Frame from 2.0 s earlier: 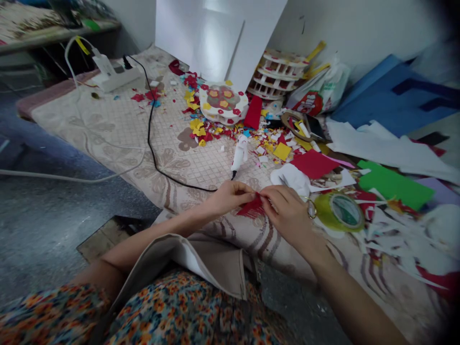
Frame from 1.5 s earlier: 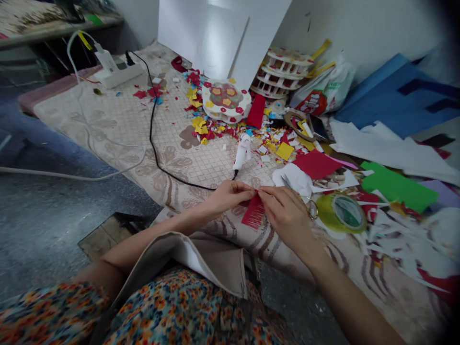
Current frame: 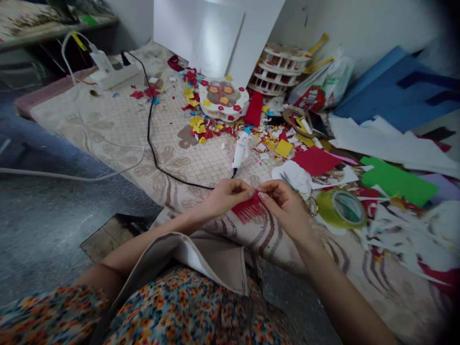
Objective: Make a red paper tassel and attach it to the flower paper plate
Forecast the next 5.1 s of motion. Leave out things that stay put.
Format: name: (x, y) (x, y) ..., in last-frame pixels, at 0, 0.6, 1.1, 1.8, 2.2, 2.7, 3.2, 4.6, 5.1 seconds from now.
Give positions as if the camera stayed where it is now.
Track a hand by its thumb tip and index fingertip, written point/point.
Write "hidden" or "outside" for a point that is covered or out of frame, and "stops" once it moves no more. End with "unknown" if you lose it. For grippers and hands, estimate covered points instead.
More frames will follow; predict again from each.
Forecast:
right hand: (262, 196)/(261, 190) (261, 197)/(257, 195) (263, 196)/(259, 191) (260, 198)/(261, 196) (259, 199)/(261, 199) (262, 196)/(261, 196) (260, 198)/(258, 199) (258, 199)/(253, 194) (258, 199)/(252, 197)

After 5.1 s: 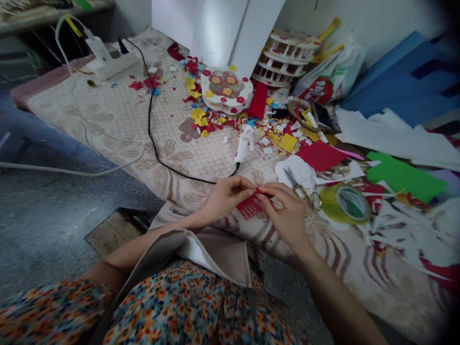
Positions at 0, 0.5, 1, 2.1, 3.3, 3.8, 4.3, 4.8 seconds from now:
left hand: (257, 193)/(255, 191) (253, 192)/(256, 188) (256, 194)/(256, 192) (253, 197)/(256, 196) (254, 202)/(255, 200) (251, 200)/(255, 200) stops

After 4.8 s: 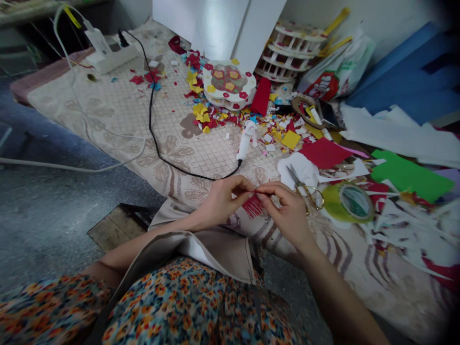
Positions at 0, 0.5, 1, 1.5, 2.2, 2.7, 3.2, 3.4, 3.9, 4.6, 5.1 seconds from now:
right hand: (261, 194)/(256, 194) (264, 193)/(259, 194) (260, 195)/(254, 192) (259, 197)/(255, 192) (262, 194)/(257, 193) (264, 192)/(259, 194) (262, 193)/(255, 194) (261, 194)/(253, 193) (260, 194)/(256, 194) (258, 196)/(254, 197) (256, 197)/(256, 203)

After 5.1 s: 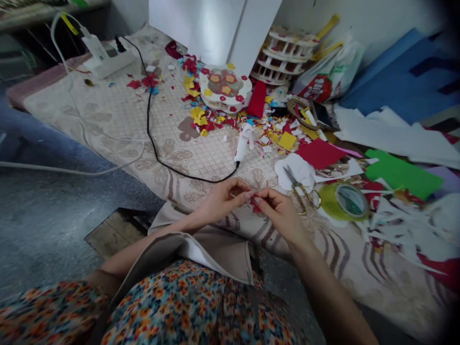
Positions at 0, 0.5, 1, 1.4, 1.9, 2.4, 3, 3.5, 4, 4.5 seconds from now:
red fringed paper tassel: (255, 204) (255, 202) (256, 197) (255, 188) (252, 188) (255, 188) (255, 188) (255, 187) (256, 185) (253, 190)
left hand: (252, 194)/(249, 195) (253, 191)/(245, 196) (257, 187)/(251, 192) (253, 186)/(250, 184) (250, 188)/(249, 188) (250, 190)/(251, 189) (249, 188)/(250, 183) stops
right hand: (254, 198)/(254, 204) (277, 192)/(252, 197) (260, 193)/(258, 196) (259, 189)/(257, 190) (255, 189)/(252, 186) (258, 187)/(258, 181) (260, 184)/(257, 177) (258, 187)/(257, 177) (260, 189)/(260, 182) (259, 190)/(256, 185)

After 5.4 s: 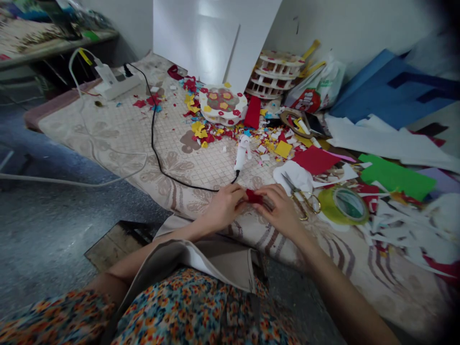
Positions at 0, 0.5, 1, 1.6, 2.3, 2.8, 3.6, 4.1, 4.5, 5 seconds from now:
white hot glue gun: (243, 151) (243, 151) (243, 151) (241, 148) (209, 164) (211, 174) (220, 180) (224, 181) (226, 180) (228, 180)
left hand: (245, 202)/(248, 203) (245, 193)/(250, 193) (232, 177)/(236, 176) (244, 163)/(238, 148) (218, 178)/(210, 178) (218, 189)/(213, 186) (222, 192)/(216, 191) (223, 192)/(220, 191) stops

